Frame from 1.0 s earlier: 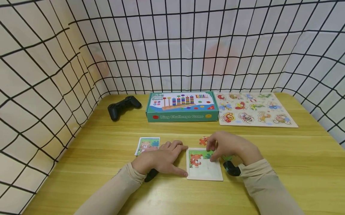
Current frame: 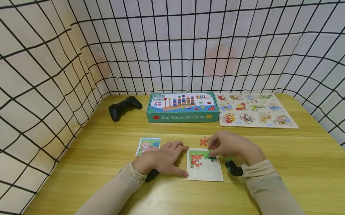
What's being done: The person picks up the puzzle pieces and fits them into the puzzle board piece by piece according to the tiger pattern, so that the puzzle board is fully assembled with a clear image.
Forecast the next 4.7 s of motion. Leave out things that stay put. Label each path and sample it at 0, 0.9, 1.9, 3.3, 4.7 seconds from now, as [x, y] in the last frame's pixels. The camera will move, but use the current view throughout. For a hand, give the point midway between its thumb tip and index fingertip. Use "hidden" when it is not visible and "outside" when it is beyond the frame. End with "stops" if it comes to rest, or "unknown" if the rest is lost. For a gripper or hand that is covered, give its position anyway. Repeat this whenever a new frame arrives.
orange tiger cheek puzzle piece: [204, 142] [205, 141] [204, 143] [206, 144] [209, 147]
right hand: [211, 153] [207, 139] [207, 142] [210, 143] [212, 143]

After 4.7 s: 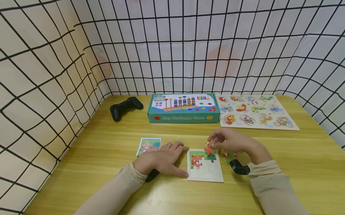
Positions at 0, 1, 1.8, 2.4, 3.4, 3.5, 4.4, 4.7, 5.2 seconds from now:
orange tiger cheek puzzle piece: [209, 148] [203, 165] [203, 165] [203, 165] [203, 161] stops
right hand: [212, 144] [206, 159] [205, 162] [205, 164] [225, 146] [230, 144] [246, 148] [247, 148] [244, 141]

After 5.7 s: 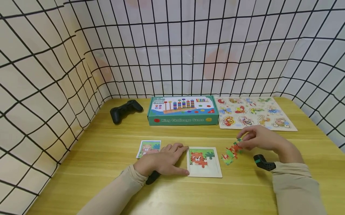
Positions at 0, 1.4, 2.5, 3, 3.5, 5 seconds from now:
tiger back and foliage puzzle piece: [238, 143] [209, 161] stops
right hand: [239, 141] [215, 160] [211, 160] [210, 160] [210, 158] [226, 157]

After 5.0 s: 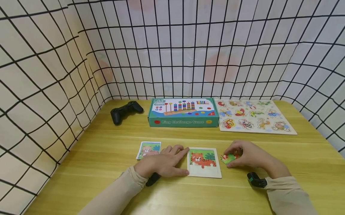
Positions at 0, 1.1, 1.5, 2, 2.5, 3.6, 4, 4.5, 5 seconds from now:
tiger chest and grass puzzle piece: [227, 159] [213, 154] [204, 154] [200, 164] [196, 166] stops
right hand: [226, 160] [216, 153] [207, 154] [204, 164] [200, 167] [198, 165] [197, 165] stops

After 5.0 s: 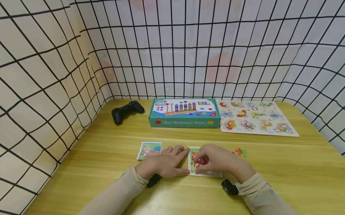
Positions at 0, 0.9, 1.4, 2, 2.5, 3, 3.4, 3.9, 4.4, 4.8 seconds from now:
tiger hind leg puzzle piece: [241, 152] [241, 152] [241, 152] [241, 152] [241, 152] [241, 152] [242, 152] [243, 150] [236, 149] [230, 156]
right hand: [197, 168] [197, 170] [200, 168] [228, 148] [241, 153] [242, 153] [242, 153] [243, 150] [236, 147] [232, 153]

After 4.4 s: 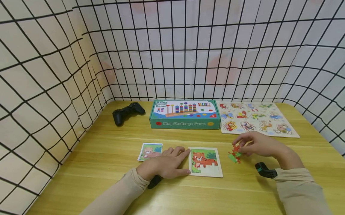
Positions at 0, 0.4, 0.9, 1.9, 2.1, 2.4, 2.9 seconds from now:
tiger hind leg puzzle piece: [237, 150] [230, 157] [218, 165] [214, 168] stops
right hand: [236, 148] [232, 153] [221, 161] [215, 166] [216, 167] [220, 162] [233, 156]

